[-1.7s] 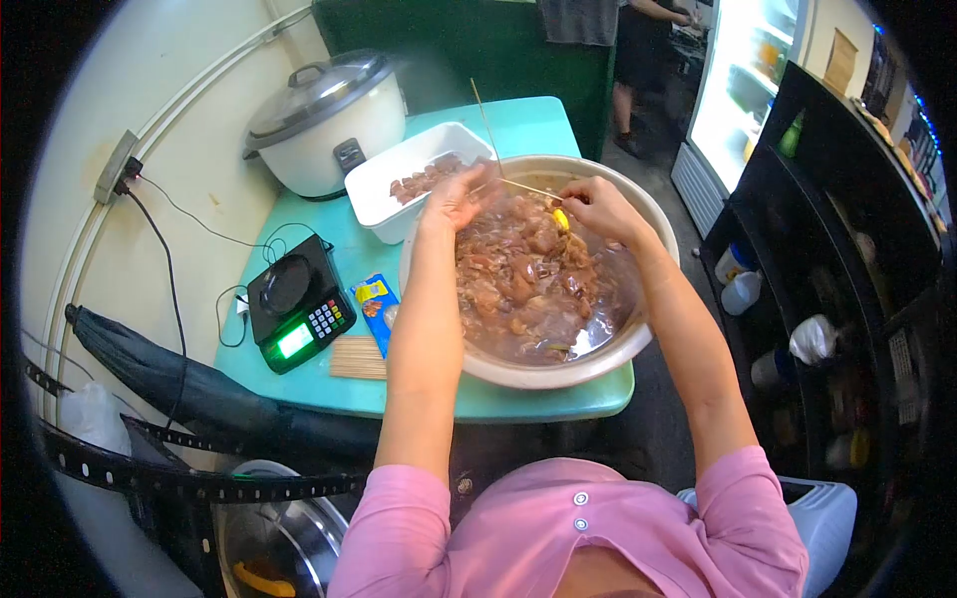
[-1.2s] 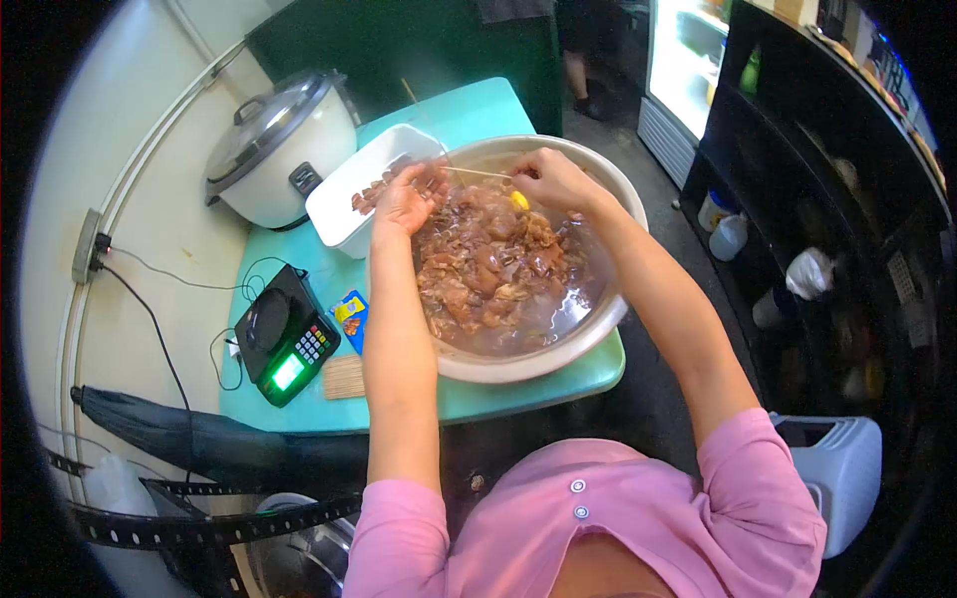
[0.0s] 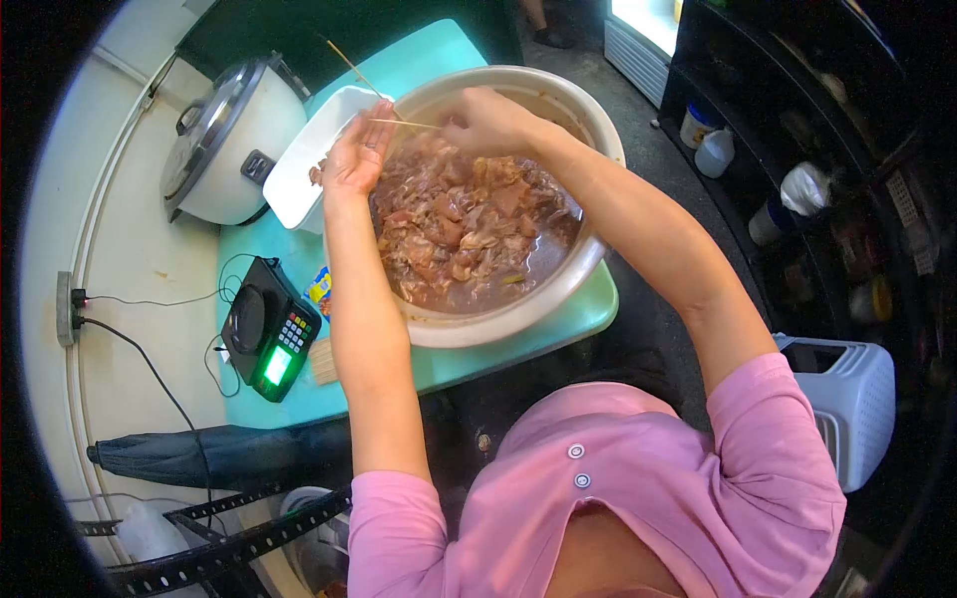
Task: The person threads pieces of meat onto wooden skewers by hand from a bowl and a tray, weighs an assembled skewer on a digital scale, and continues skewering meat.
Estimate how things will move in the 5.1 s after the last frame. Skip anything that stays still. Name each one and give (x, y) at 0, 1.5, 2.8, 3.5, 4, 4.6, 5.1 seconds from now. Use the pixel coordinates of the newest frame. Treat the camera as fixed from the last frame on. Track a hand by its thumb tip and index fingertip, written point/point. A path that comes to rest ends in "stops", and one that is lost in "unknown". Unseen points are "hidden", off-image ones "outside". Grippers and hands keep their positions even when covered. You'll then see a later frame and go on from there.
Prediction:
wooden skewer: (423, 126) (417, 128) (425, 114) (403, 96) (396, 92) (399, 84) (447, 55)
smooth pink meat chunk: hidden (392, 122) (425, 123) (427, 114) (418, 109) (429, 95) (467, 66)
left hand: (358, 109)/(371, 102) (353, 103)/(371, 99) (403, 92)/(419, 93) (411, 82)/(426, 87) (396, 83)/(417, 82) (426, 90)/(435, 95) (425, 139)/(432, 145)
right hand: (451, 128)/(440, 126) (440, 128)/(429, 127) (435, 115)/(430, 114) (436, 100)/(435, 104) (430, 100)/(428, 98) (438, 94)/(439, 98) (481, 67)/(482, 75)

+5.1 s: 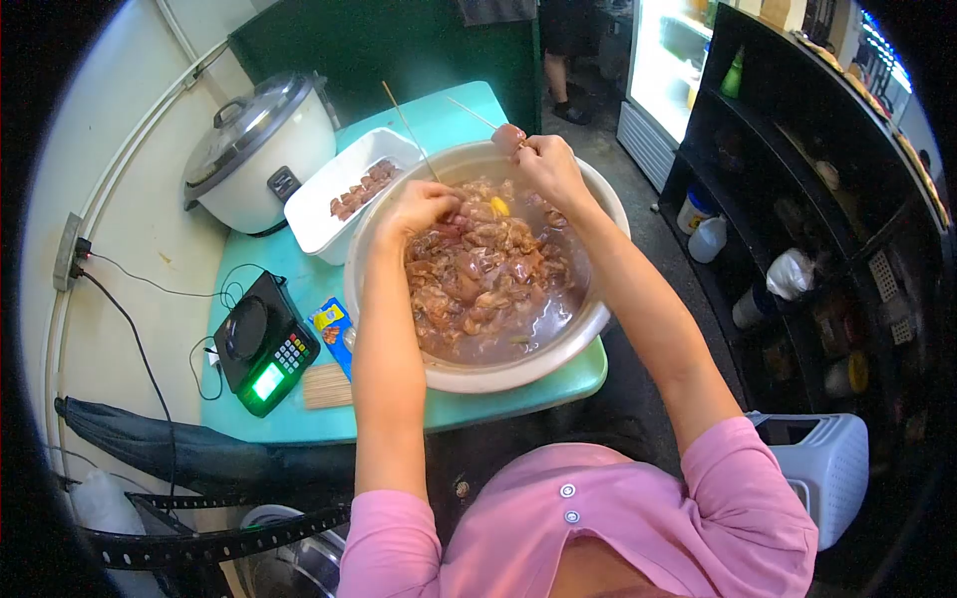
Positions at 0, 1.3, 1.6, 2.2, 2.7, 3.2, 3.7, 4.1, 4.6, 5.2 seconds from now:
wooden skewer: (493, 126) (483, 210) stops
smooth pink meat chunk: (508, 139) (509, 230) stops
ragged marinated meat piece: (450, 214) (436, 192) stops
left hand: (459, 199)/(463, 205) (425, 163)/(435, 164) stops
right hand: (521, 144)/(519, 150) (535, 243)/(531, 240) (535, 239)/(534, 237) (532, 245)/(523, 232) (531, 243)/(531, 243) (532, 241)/(530, 242) (532, 242)/(527, 237) (531, 241)/(530, 240) (532, 243)/(521, 233) (534, 245)/(530, 240)

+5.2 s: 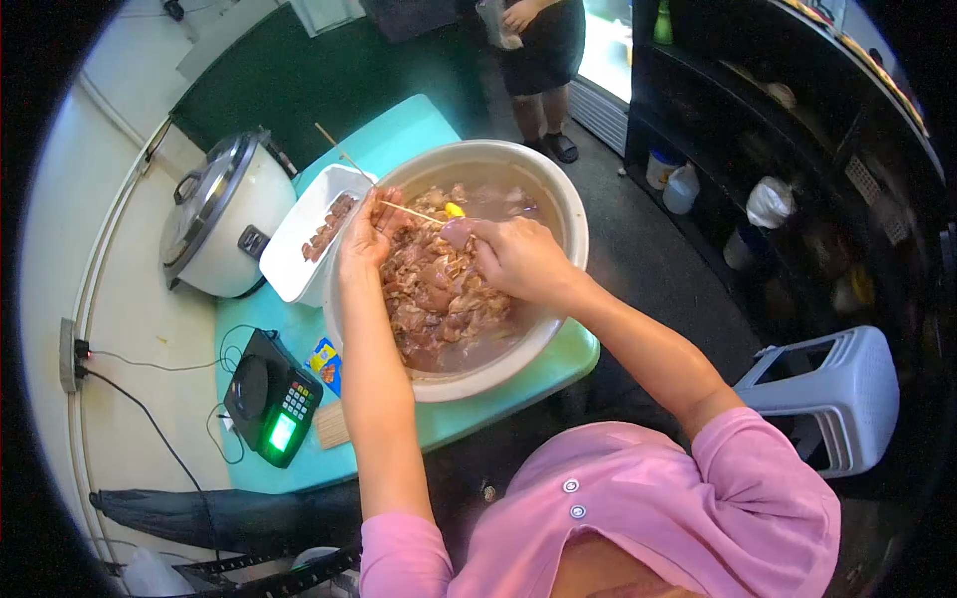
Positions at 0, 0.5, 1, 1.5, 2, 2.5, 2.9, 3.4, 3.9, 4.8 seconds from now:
wooden skewer: (434, 220) (439, 219) (443, 216) (438, 214) (442, 212) (450, 205) (456, 178) (441, 161) (439, 155) (438, 164)
smooth pink meat chunk: (456, 232) (459, 231) (460, 228) (456, 225) (460, 224) (465, 215) (475, 198) (465, 188) (464, 184) (470, 191)
ragged marinated meat piece: (389, 217) (391, 212) (398, 207) (388, 193) (400, 190) (414, 187) (461, 181) (451, 164) (448, 160) (453, 173)
left hand: (372, 183)/(381, 185) (379, 182)/(385, 184) (388, 178)/(391, 178) (361, 170)/(384, 171) (383, 170)/(394, 170) (396, 167)/(404, 167) (454, 162)/(462, 163) (455, 161)/(468, 163) (463, 162)/(473, 165) (437, 160)/(456, 161)
right hand: (485, 241)/(481, 237) (484, 239)/(487, 239) (487, 239)/(490, 237) (481, 237)/(483, 232) (484, 235)/(483, 230) (488, 229)/(485, 217) (493, 213)/(494, 207) (491, 198)/(495, 195) (493, 197)/(483, 187) (491, 203)/(485, 203)

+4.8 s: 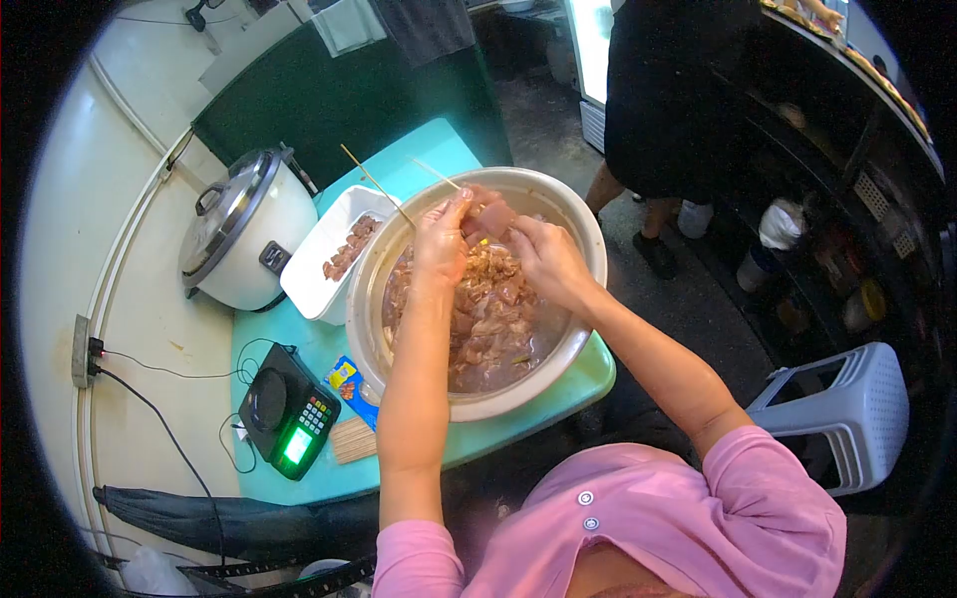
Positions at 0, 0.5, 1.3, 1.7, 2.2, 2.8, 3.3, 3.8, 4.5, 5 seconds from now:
wooden skewer: (465, 191) (470, 189) (439, 160) (438, 164) (441, 173) (445, 179) (448, 184) (447, 176) (446, 179) (439, 209)
smooth pink meat chunk: (495, 218) (497, 215) (473, 186) (473, 189) (471, 194) (472, 196) (474, 199) (476, 193) (477, 194) (473, 221)
ragged marinated meat piece: (478, 200) (482, 197) (454, 173) (453, 175) (452, 182) (455, 186) (458, 189) (459, 184) (458, 185) (454, 213)
small marinated meat scrap: hidden hidden hidden (422, 248) (406, 229) (390, 233) (431, 248) hidden hidden hidden
pinkish-brown meat strip: hidden hidden hidden hidden hidden hidden hidden hidden (417, 233) (394, 230)
left hand: (464, 187)/(481, 188) (488, 197)/(488, 186) (409, 230)/(406, 229) (420, 245)/(423, 235) (399, 216)/(410, 213) (381, 214)/(391, 219) (437, 240)/(436, 241) (510, 295)/(491, 277) (410, 218)/(427, 202) (391, 220)/(395, 212)
right hand: (516, 230)/(509, 230) (517, 225)/(513, 227) (488, 198)/(478, 200) (490, 200)/(481, 203) (487, 203)/(484, 206) unknown

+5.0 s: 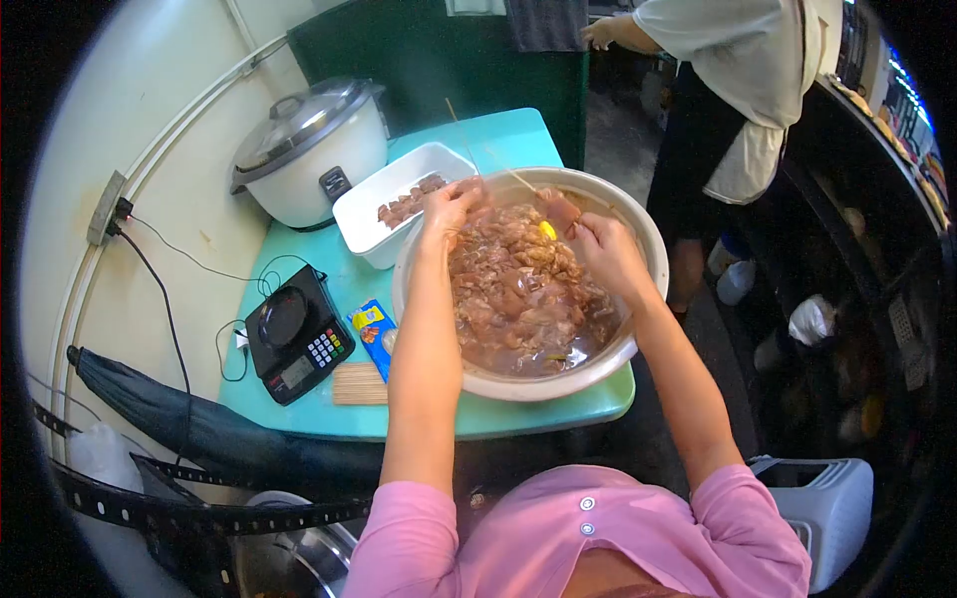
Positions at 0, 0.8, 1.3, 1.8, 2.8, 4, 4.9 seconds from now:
wooden skewer: (534, 191) (526, 230) (526, 230) (528, 227) (529, 225) (534, 226) (549, 217)
smooth pink meat chunk: (562, 214) (556, 248) (556, 249) (555, 247) (554, 248) (554, 245) (564, 234)
ragged marinated meat piece: (547, 200) (538, 238) (539, 238) (539, 235) (538, 235) (542, 232) (553, 222)
pinkish-brown meat strip: (476, 196) (472, 204) (472, 202) (475, 201) (483, 195) (485, 188) (523, 192)
left hand: (477, 185)/(481, 180) (465, 181)/(469, 178) (466, 180)/(470, 179) (473, 181)/(475, 178) (463, 169)/(486, 173) (472, 165)/(483, 167) (514, 169)/(523, 171)
right hand: (577, 225)/(575, 229) (574, 259)/(573, 261) (576, 258)/(572, 259) (576, 257)/(575, 260) (572, 259)/(567, 256) (571, 258)/(566, 256) (579, 249)/(575, 246)

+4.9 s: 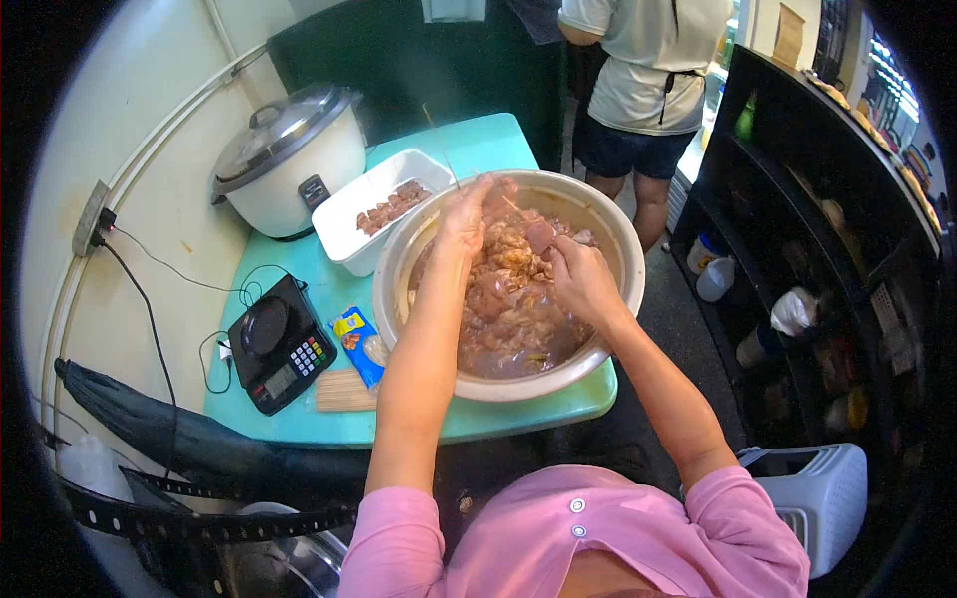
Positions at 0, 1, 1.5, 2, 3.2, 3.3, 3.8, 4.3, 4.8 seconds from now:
wooden skewer: (525, 218) (518, 193) (520, 196) (563, 180) (556, 175) (552, 175) stops
smooth pink meat chunk: (540, 235) (546, 222) (548, 222) (577, 205) stops
ragged marinated meat piece: (529, 223) (535, 208) (535, 206) (566, 185) (565, 186) stops
pinkish-brown meat strip: (499, 194) (521, 197) (520, 194) (550, 165) (549, 169) (548, 169) (548, 171) (545, 174) (541, 175)
small marinated meat piece: hidden hidden hidden hidden (504, 215) (502, 216) (483, 199) (497, 228) (482, 224)
left hand: (489, 173)/(498, 175) (527, 178)/(533, 181) (519, 174)/(529, 179) (530, 237)/(531, 229) (498, 199)/(504, 196) (500, 199)/(503, 194) (490, 197)/(490, 180) (503, 231)/(488, 235) (485, 206)/(489, 206)
right hand: (556, 249)/(551, 246) (562, 237)/(558, 236) (566, 237)/(560, 233) (588, 219)/(579, 216) (591, 224)/(581, 223) (591, 225)/(581, 226) stops

